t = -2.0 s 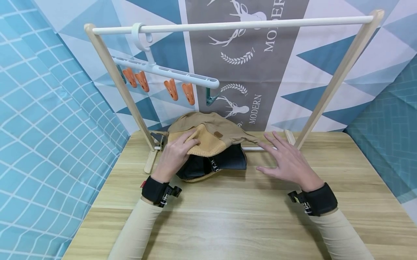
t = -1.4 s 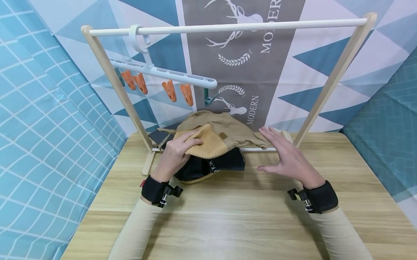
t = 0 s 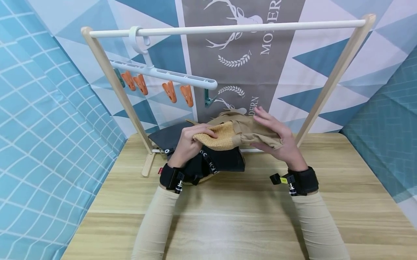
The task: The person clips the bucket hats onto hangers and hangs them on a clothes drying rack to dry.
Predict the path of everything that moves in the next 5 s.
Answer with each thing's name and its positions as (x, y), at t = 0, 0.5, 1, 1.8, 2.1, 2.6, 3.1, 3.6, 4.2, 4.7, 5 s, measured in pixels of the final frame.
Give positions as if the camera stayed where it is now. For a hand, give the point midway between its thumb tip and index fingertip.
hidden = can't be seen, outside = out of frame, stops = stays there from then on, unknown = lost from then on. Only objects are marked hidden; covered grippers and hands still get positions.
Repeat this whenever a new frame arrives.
tan bucket hat with knitted crown: (237, 133) (238, 135) (246, 130) (244, 131) (240, 135) (240, 135) (233, 134) (234, 138) (235, 140) (242, 137) (239, 139)
left hand: (206, 134) (208, 137) (212, 136) (225, 137) (224, 144) (219, 139) (209, 134) (211, 138) (215, 141) (206, 132) (206, 128)
right hand: (250, 131) (252, 135) (275, 136) (258, 127) (249, 132) (253, 126) (266, 122) (258, 127) (258, 133) (271, 128) (269, 131)

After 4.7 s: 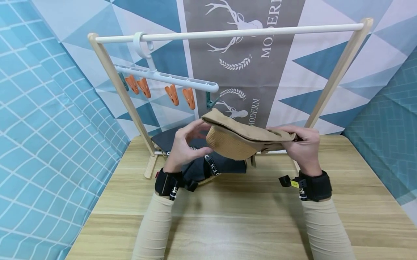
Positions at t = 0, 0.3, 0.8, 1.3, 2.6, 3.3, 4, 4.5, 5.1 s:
tan bucket hat with knitted crown: (242, 138) (240, 141) (229, 150) (226, 145) (231, 143) (241, 139) (238, 142) (233, 137) (233, 133)
left hand: (208, 133) (207, 129) (223, 142) (208, 139) (194, 121) (208, 132) (208, 131) (195, 122) (193, 122)
right hand: (271, 129) (269, 132) (260, 138) (261, 130) (272, 133) (272, 129) (262, 132) (266, 129) (266, 137)

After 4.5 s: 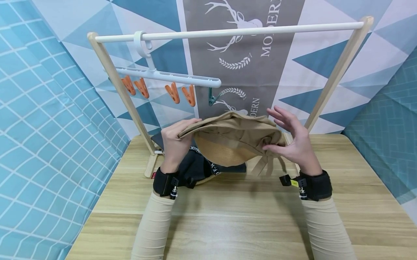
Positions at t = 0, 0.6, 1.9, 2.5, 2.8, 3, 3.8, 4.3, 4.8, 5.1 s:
tan bucket hat with knitted crown: (233, 136) (233, 133) (236, 138) (234, 137) (228, 132) (227, 132) (231, 141) (232, 142) stops
left hand: (195, 121) (192, 121) (212, 136) (206, 134) (199, 127) (197, 126) (214, 137) (217, 140) stops
right hand: (266, 128) (266, 136) (263, 136) (260, 133) (279, 115) (279, 111) (260, 120) (253, 132) (248, 136) (249, 137)

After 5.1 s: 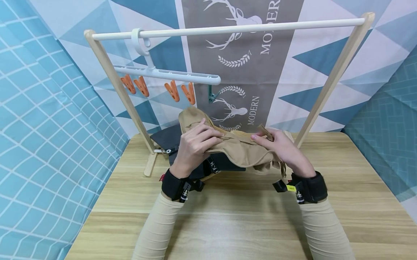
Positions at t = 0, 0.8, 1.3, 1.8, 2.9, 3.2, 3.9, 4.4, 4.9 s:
tan bucket hat with knitted crown: (233, 143) (237, 138) (246, 131) (247, 133) (234, 146) (234, 144) (236, 138) (238, 140) (238, 141)
left hand: (217, 140) (219, 141) (227, 147) (207, 122) (202, 127) (199, 127) (197, 123) (201, 126) (208, 127)
right hand: (249, 136) (258, 129) (275, 119) (274, 123) (255, 139) (256, 138) (262, 121) (261, 133) (258, 135)

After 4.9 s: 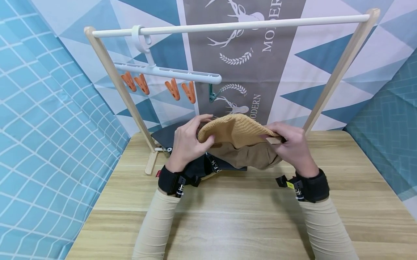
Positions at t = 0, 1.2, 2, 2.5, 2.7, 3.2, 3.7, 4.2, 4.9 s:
tan bucket hat with knitted crown: (239, 140) (240, 141) (246, 134) (244, 136) (239, 134) (231, 126) (232, 130) (231, 134) (230, 133)
left hand: (209, 125) (201, 127) (209, 128) (204, 126) (201, 123) (195, 119) (195, 129) stops
right hand: (260, 134) (264, 127) (274, 120) (268, 123) (264, 125) (264, 123) (263, 128) (257, 135) (264, 102)

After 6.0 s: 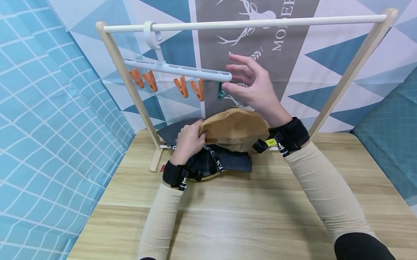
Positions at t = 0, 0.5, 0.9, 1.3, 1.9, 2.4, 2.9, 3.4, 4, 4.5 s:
light blue hanger with orange and teal clips: (162, 67) (162, 68) (168, 68) (184, 68) (213, 67) (241, 66) (246, 65) (245, 65) (241, 64) (239, 64)
right hand: (224, 69) (218, 73) (225, 73) (244, 71) (280, 68) (313, 69) (319, 71) (311, 85) (299, 97) (296, 106)

